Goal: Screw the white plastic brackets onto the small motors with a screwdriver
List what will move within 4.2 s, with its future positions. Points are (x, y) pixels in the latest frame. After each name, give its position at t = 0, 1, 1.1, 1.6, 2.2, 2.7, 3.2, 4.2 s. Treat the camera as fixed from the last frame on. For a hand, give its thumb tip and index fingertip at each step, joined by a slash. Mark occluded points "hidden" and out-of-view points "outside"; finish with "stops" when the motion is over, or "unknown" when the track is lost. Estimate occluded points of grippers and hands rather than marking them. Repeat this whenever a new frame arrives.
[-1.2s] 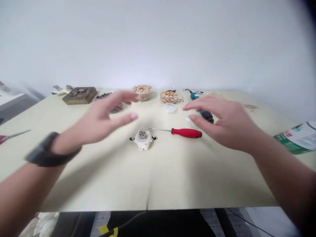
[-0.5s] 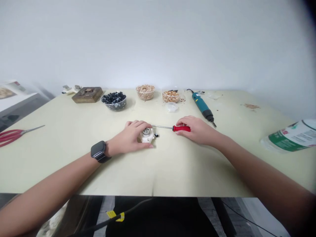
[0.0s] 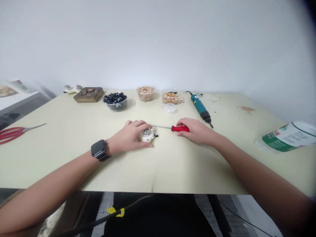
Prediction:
small motor with white plastic bracket: (147, 135) (140, 120) (140, 120) (142, 116) (142, 119) (144, 126) (144, 123) (145, 123)
red-handled screwdriver: (180, 129) (180, 123) (180, 123) (180, 121) (178, 126) (174, 126) stops
small black rubber mount: (156, 135) (148, 120) (148, 120) (151, 119) (158, 129) (158, 129) (157, 123) (156, 126)
left hand: (154, 147)/(153, 130) (146, 127)/(143, 113) (146, 127)/(143, 113) (145, 118)/(145, 120) (147, 121)/(145, 122) (151, 132)/(148, 122) (150, 128)/(148, 121) (152, 127)/(150, 123)
right hand: (177, 133)/(178, 128) (178, 125)/(180, 125) (177, 126)/(180, 125) (174, 126)/(176, 124) (175, 129)/(177, 127) (160, 130)/(161, 127) (159, 123)/(157, 121) (159, 125)/(153, 124)

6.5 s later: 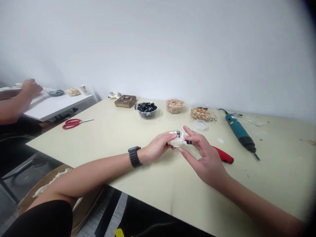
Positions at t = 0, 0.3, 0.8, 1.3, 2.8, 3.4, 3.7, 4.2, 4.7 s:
left hand: (178, 133)/(179, 141) (179, 134)/(179, 142) (179, 135)/(182, 136) (182, 145)/(179, 131) (184, 147)/(186, 145) (183, 145)/(182, 141) (183, 144)/(181, 142) (180, 142)/(178, 140) (177, 141)/(176, 139)
right hand: (183, 151)/(183, 140) (180, 151)/(184, 141) (181, 151)/(186, 142) (183, 147)/(184, 143) (186, 146)/(181, 141) (187, 146)/(180, 140) (187, 146)/(179, 140) (185, 146)/(179, 135) (184, 147)/(178, 138)

